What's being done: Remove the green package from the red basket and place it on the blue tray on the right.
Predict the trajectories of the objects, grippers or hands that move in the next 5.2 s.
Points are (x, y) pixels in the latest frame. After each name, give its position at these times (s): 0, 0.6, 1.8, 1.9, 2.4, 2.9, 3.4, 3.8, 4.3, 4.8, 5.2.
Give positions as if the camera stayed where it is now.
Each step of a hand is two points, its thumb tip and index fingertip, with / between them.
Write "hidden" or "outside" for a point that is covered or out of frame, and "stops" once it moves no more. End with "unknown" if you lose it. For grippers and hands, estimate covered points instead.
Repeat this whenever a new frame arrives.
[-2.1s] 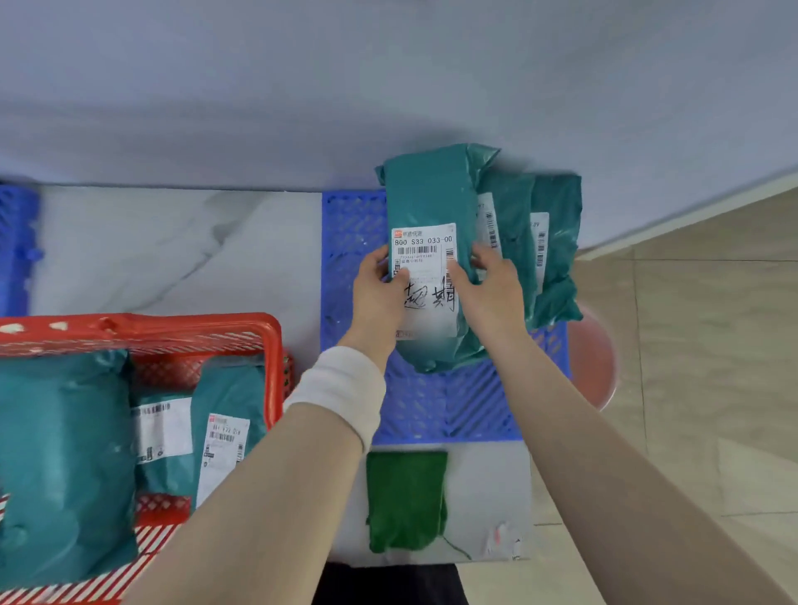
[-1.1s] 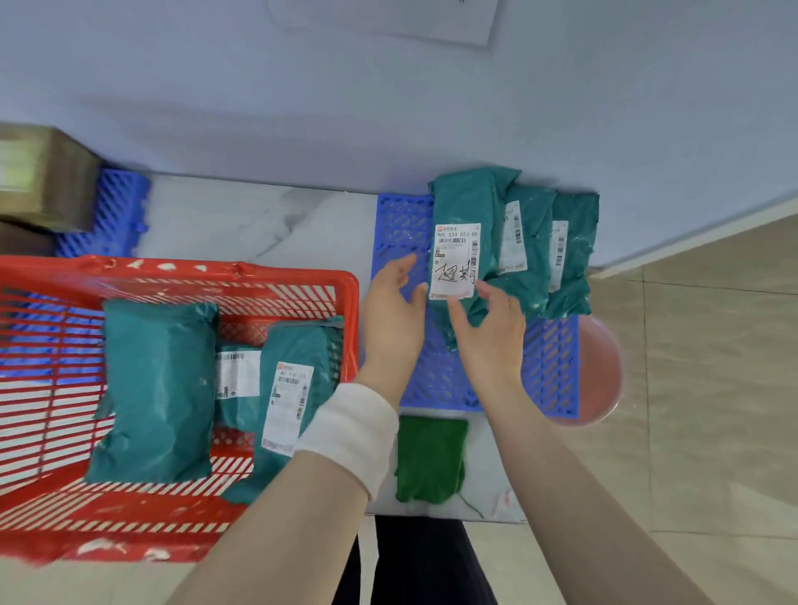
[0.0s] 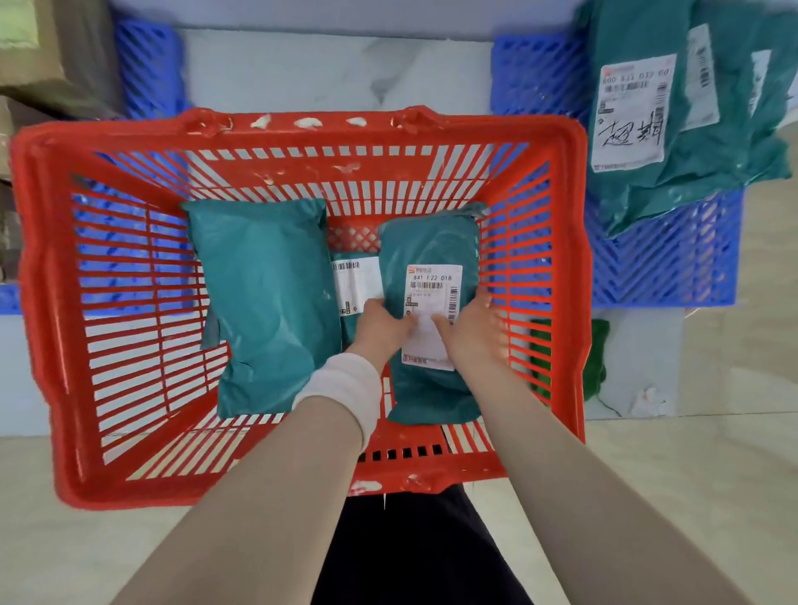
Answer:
green package with white label: (431, 314) (475, 378) (743, 105) (748, 101) (737, 206) stops
large green package with white label: (268, 302) (268, 302) (268, 302) (268, 302) (268, 302) (268, 302) (281, 301) (279, 295) (356, 304) (690, 208) outside
left hand: (415, 314)/(390, 305) (456, 325)/(406, 310) (715, 80)/(686, 53) (731, 82)/(706, 48) (760, 79)/(747, 39) (396, 261)/(377, 231) (262, 299)/(230, 292) (262, 292)/(234, 284) (255, 318)/(284, 321) (750, 207)/(692, 204) outside/(761, 117)
right hand: (437, 312)/(486, 287) (513, 346)/(563, 294) (761, 94)/(789, 72) (762, 93)/(792, 71) outside (479, 292)/(493, 258) (272, 337)/(318, 313) (262, 309)/(306, 303) (380, 362)/(350, 376) outside/(769, 234) outside

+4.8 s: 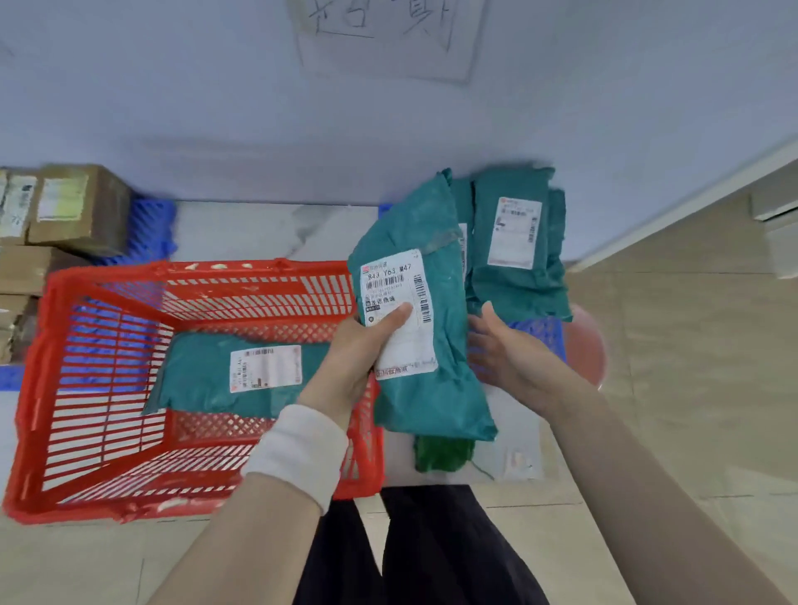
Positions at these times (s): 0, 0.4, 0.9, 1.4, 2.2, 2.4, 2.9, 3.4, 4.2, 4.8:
large green package with white label: (418, 312) (513, 261) (507, 219) (497, 225) stops
long green package with white label: (243, 377) (243, 377) (243, 377) (243, 377) (243, 377) (255, 373) (280, 376) (273, 345) (509, 369) (481, 337)
left hand: (410, 312)/(405, 310) (489, 268)/(470, 263) (482, 217)/(468, 206) (459, 231)/(435, 222) (220, 381)/(196, 363) (210, 382)/(166, 369) (218, 379)/(199, 384) (179, 364)/(176, 364) (453, 375)/(422, 364) (436, 343)/(408, 338)
right hand: (473, 306)/(445, 325) (518, 264)/(521, 262) (511, 212)/(540, 179) (501, 236)/(533, 208) (270, 403)/(315, 380) (267, 402)/(316, 388) (305, 375)/(330, 381) (315, 352)/(335, 360) (571, 369)/(574, 372) (524, 330)/(534, 343)

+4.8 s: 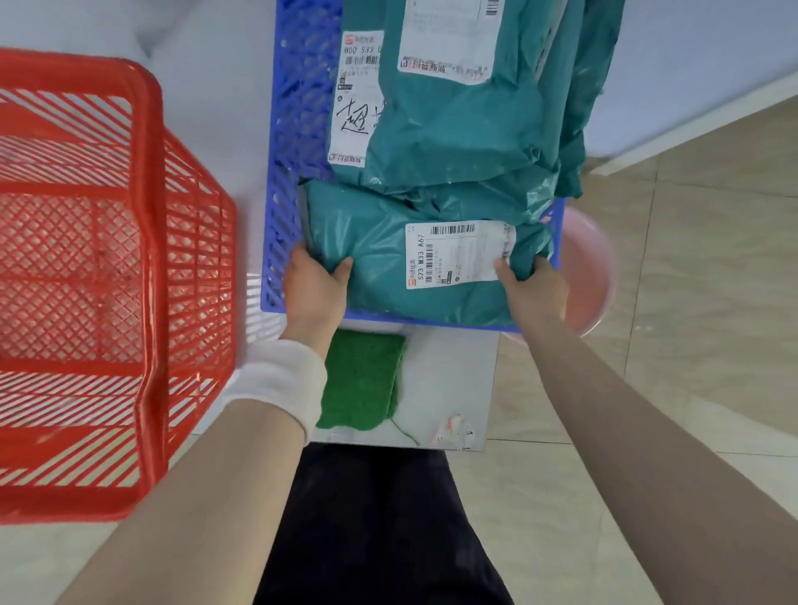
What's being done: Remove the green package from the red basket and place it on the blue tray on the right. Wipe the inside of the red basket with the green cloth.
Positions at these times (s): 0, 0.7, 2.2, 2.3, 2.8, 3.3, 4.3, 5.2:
long green package with white label: (424, 256) (418, 279) stops
green cloth: (360, 379) (360, 379) outside outside outside outside outside outside
left hand: (348, 257)/(310, 245) (319, 394)/(297, 373) outside outside outside outside outside outside
right hand: (492, 252)/(508, 274) (415, 412)/(453, 400) outside outside outside outside outside outside

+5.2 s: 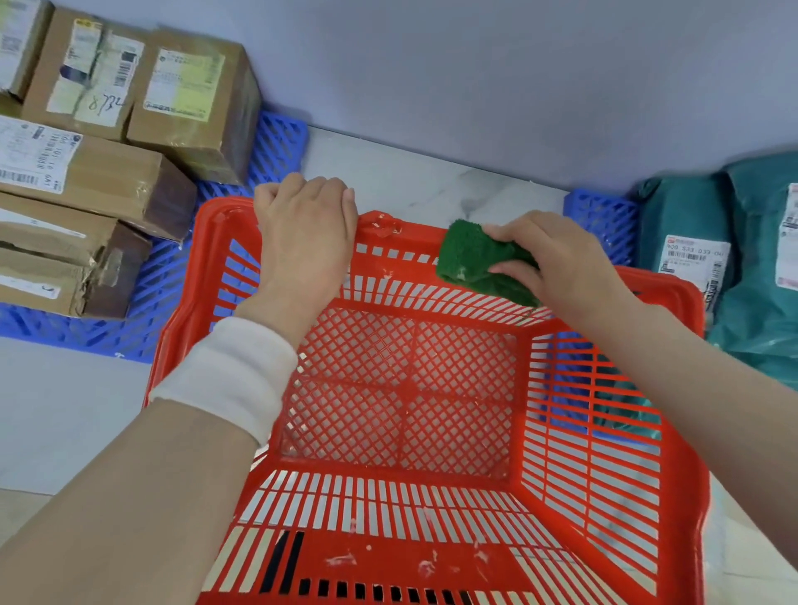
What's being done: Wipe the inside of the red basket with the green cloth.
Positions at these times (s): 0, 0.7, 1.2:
green cloth: (486, 262) (514, 263) (420, 237)
right hand: (487, 261)/(490, 234) (525, 266)/(523, 242) (419, 219)/(428, 200)

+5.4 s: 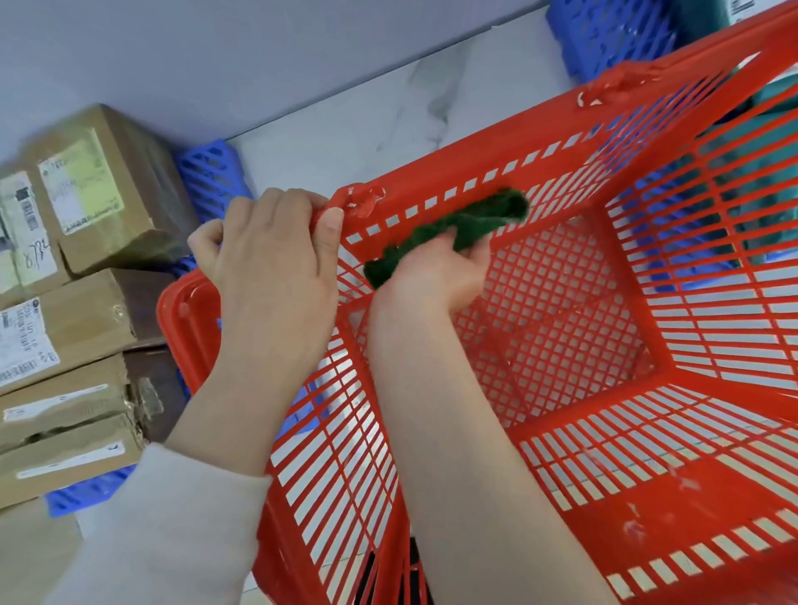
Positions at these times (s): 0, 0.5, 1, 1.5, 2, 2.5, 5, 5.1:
green cloth: hidden (440, 250) (381, 281) (372, 291) (561, 250) (398, 329) (665, 45) (649, 61)
left hand: (327, 197)/(321, 206) (326, 197)/(319, 205) (326, 197)/(317, 209) (325, 195)/(318, 204) (325, 196)/(316, 205) (329, 197)/(315, 209) (478, 395)/(460, 308) (472, 392)/(462, 307)

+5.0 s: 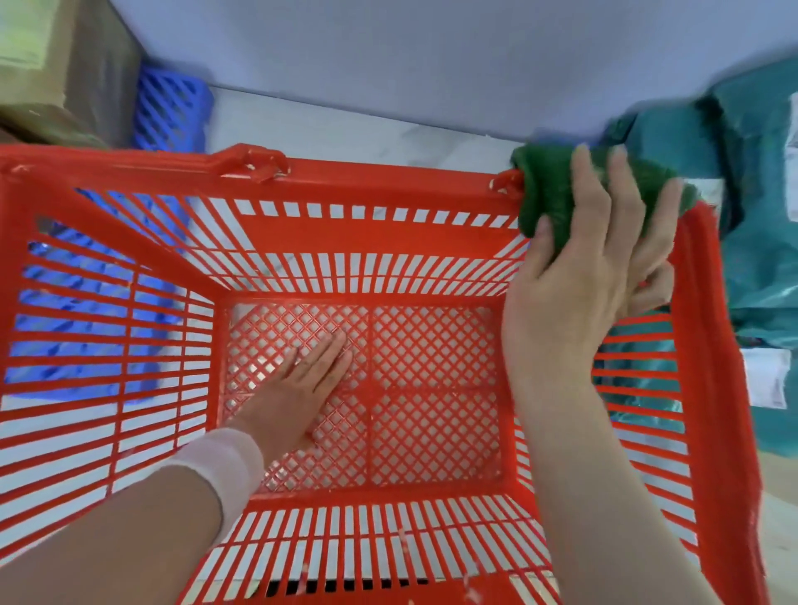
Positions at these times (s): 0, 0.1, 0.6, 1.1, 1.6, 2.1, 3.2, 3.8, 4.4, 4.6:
green cloth: (574, 193) (561, 200) (574, 173) outside outside outside outside outside outside outside
left hand: (324, 442)/(347, 347) (319, 437)/(349, 346) (345, 400)/(346, 339) outside outside outside outside outside outside outside
right hand: (552, 214)/(587, 153) (542, 214)/(555, 157) (602, 158)/(589, 143) outside outside outside/(305, 597) outside (382, 578)/(422, 545) outside outside

